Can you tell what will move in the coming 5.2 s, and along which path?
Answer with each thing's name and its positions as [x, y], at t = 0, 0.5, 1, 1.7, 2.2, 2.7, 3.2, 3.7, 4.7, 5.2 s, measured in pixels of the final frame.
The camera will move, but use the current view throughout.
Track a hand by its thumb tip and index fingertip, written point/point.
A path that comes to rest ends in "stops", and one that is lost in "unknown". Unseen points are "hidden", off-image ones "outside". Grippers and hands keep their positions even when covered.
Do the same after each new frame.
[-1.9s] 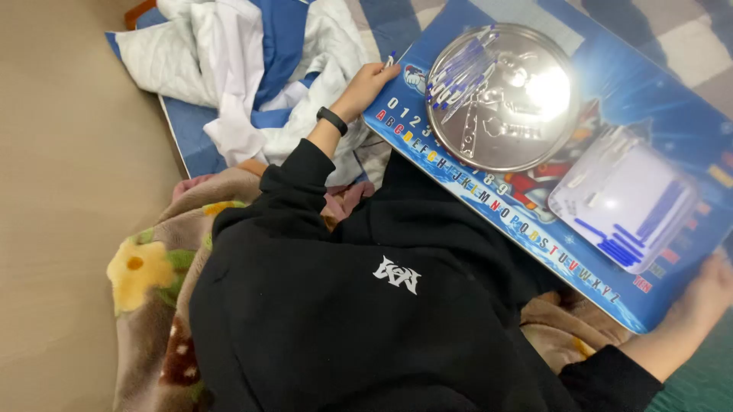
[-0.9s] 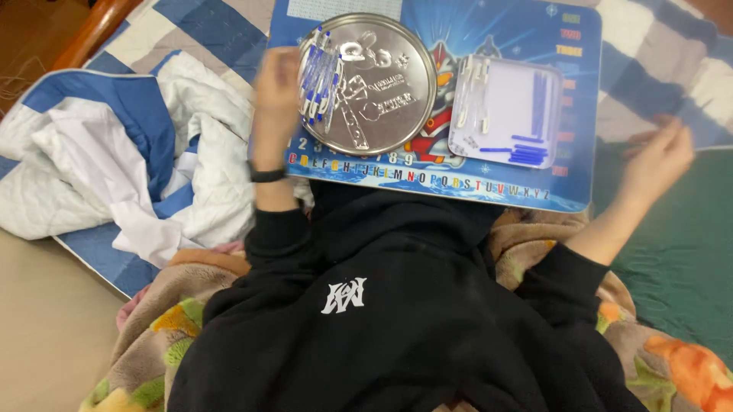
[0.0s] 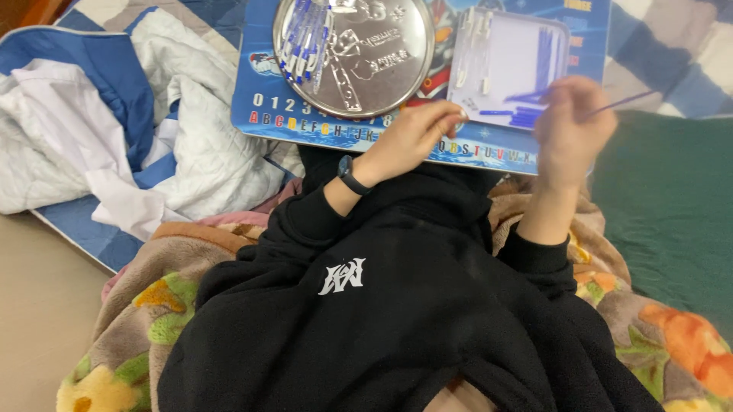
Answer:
thin blue rod tool: [619, 103] hidden hidden [554, 30] [544, 24] [556, 15] [569, 6] [485, 83] hidden hidden
clear pen with white clip: [458, 117] [427, 93] [477, 97] [501, 43] [509, 24] [481, 36] hidden hidden hidden hidden
blue ink refill: hidden hidden hidden [470, 78] [446, 80] [447, 76] [458, 61] [461, 53] [524, 53] [549, 53]
blue pen grip: [527, 97] [538, 113] hidden hidden hidden hidden hidden hidden hidden hidden
left hand: [456, 120]/[466, 121] [428, 73]/[438, 65] [450, 93]/[456, 83] [455, 111]/[456, 109] [443, 102]/[447, 97] [444, 100]/[446, 97] [441, 103]/[445, 106] [440, 101]/[442, 99] [448, 109]/[453, 107] [450, 109]/[455, 111]
right hand: [557, 85]/[551, 89] [560, 117]/[553, 122] [505, 107]/[506, 98] [494, 34]/[492, 46] [506, 27]/[504, 25] [490, 34]/[477, 20] [519, 17]/[512, 9] [474, 112]/[474, 104] [613, 6]/[615, 0] [558, 27]/[569, 28]

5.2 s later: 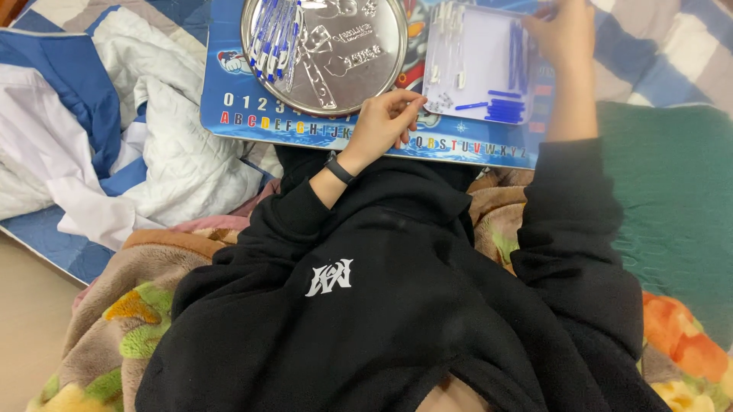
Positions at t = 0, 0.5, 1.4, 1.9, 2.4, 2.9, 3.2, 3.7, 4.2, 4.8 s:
thin blue rod tool: hidden hidden [498, 75] [498, 70] [456, 127] [446, 126] [457, 132] [468, 115] [489, 108] [532, 108]
clear pen with white clip: hidden hidden [406, 87] [430, 82] [407, 77] [401, 88] [407, 93] [414, 94] [430, 111] [443, 111]
left hand: [422, 103]/[427, 105] [314, 45]/[314, 40] [391, 93]/[410, 78] [416, 105]/[419, 91] [404, 85]/[404, 72] [410, 91]/[403, 75] [414, 96]/[409, 80] [422, 110]/[416, 87] [427, 126]/[422, 118] [434, 125]/[432, 114]
right hand: [526, 19]/[536, 20] [518, 41]/[540, 36] [466, 87]/[465, 63] [482, 80]/[450, 81] [428, 100]/[413, 88] [418, 104]/[409, 95] [424, 102]/[414, 93] [430, 99]/[421, 98] [444, 93]/[440, 99] [484, 91]/[480, 89]

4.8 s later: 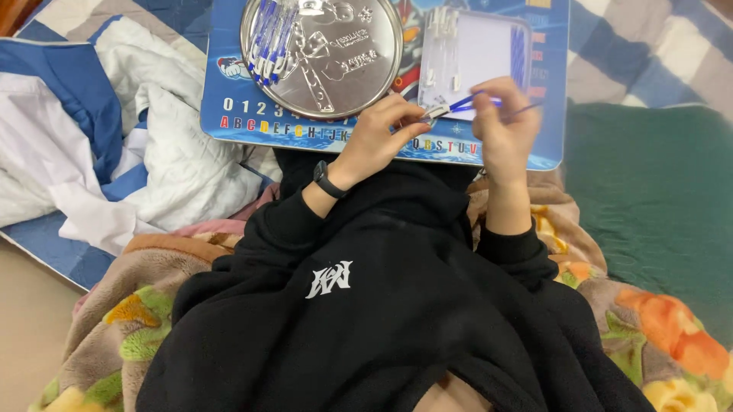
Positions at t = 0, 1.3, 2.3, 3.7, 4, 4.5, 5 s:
thin blue rod tool: [525, 109] hidden [514, 51] [529, 18] [509, 16] [478, 14] [461, 56]
clear pen with white clip: [438, 112] [413, 104] [467, 39] [464, 30] [451, 49] [444, 53] hidden
blue ink refill: hidden hidden [430, 90] [409, 81] [415, 75] [419, 73] [420, 60]
blue pen grip: [463, 103] [498, 97] hidden hidden hidden hidden hidden
left hand: [429, 127]/[427, 116] [418, 111]/[413, 93] [417, 121]/[420, 130] [405, 107]/[418, 109] [404, 106]/[418, 109] [404, 108]/[418, 111] [404, 109]/[414, 120]
right hand: [478, 92]/[473, 91] [426, 139]/[425, 123] [456, 55]/[447, 42] [491, 17]/[477, 15] [458, 29]/[450, 22] [454, 23]/[438, 18] [452, 50]/[453, 47]

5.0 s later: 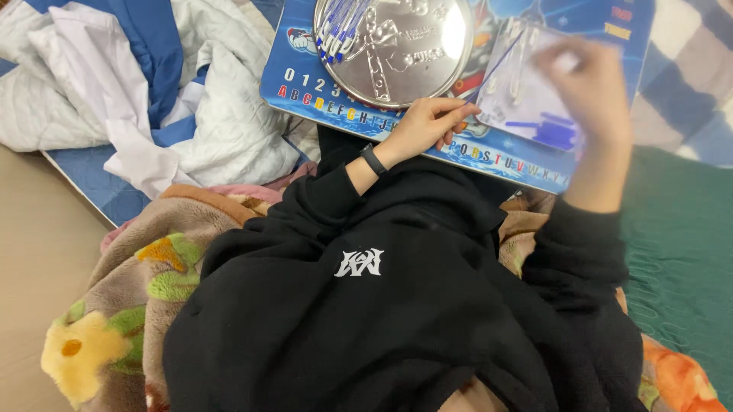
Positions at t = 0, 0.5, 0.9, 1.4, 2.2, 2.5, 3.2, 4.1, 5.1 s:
thin blue rod tool: [538, 68] [513, 100] hidden hidden hidden hidden hidden [543, 140] [526, 137]
blue ink refill: [499, 64] [498, 64] [495, 62] [552, 71] [577, 69] [586, 74] hidden hidden hidden
left hand: [471, 110]/[478, 123] [469, 110]/[475, 113] [469, 109]/[474, 114] [473, 120]/[481, 120] [470, 117]/[478, 125] [472, 116]/[481, 124] [354, 50]/[353, 44] [465, 98]/[469, 82] [479, 114]/[479, 96]
right hand: [534, 60]/[534, 58] [501, 129]/[505, 121] [503, 98]/[505, 91] [579, 45]/[568, 49] [563, 83]/[572, 77] [584, 86]/[603, 77] [590, 95]/[578, 108] [524, 114]/[507, 109] [498, 115]/[481, 110]

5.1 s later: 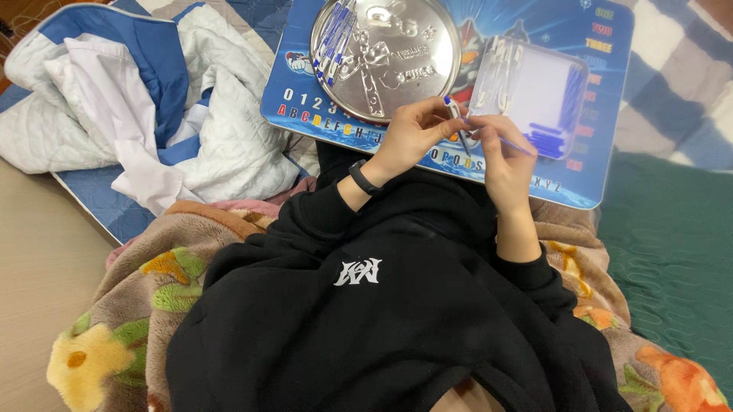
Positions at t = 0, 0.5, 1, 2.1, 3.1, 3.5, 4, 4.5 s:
thin blue rod tool: [513, 144] [531, 110] [550, 128] [566, 126] [524, 121] [515, 115] stops
clear pen with white clip: [458, 124] [475, 131] [482, 141] [475, 132] [477, 132] [477, 133] [478, 130] [455, 128]
blue pen grip: hidden hidden [503, 137] [546, 130] [542, 136] hidden hidden hidden
left hand: [468, 124]/[468, 108] [477, 144]/[474, 125] [478, 155]/[476, 137] [473, 139]/[483, 143] [475, 138]/[480, 143] [476, 137]/[481, 143] [477, 136]/[483, 138] [460, 118]/[464, 101]
right hand: [486, 124]/[470, 120] [519, 116]/[490, 116] [519, 121]/[507, 125] [558, 133]/[559, 120] [520, 137]/[523, 129] [517, 130]/[521, 131] [524, 133]/[527, 134] [526, 133]/[528, 137]

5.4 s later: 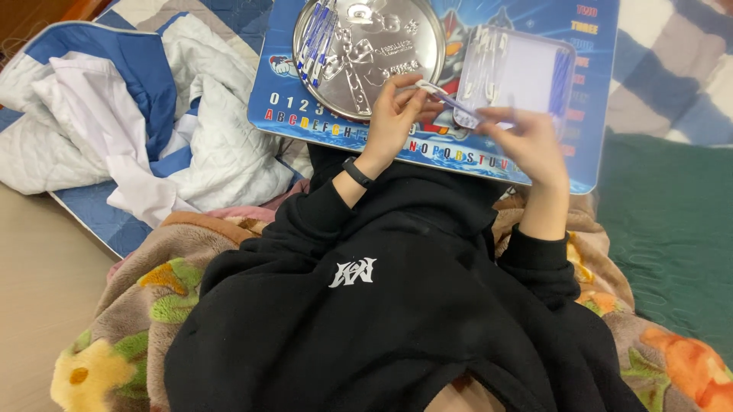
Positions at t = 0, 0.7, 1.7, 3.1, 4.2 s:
thin blue rod tool: hidden [548, 93] [515, 67] [500, 103] hidden
clear pen with white clip: [447, 98] [521, 90] [505, 64] hidden hidden
blue ink refill: hidden [469, 104] [468, 66] [481, 85] [560, 80]
left hand: [425, 94]/[423, 79] [443, 112]/[446, 113] [425, 92]/[427, 99] [434, 100]/[438, 104] [448, 117]/[452, 124]
right hand: [481, 125]/[475, 113] [513, 89]/[505, 86] [504, 78]/[495, 75] [496, 109]/[507, 138] [571, 57]/[577, 65]

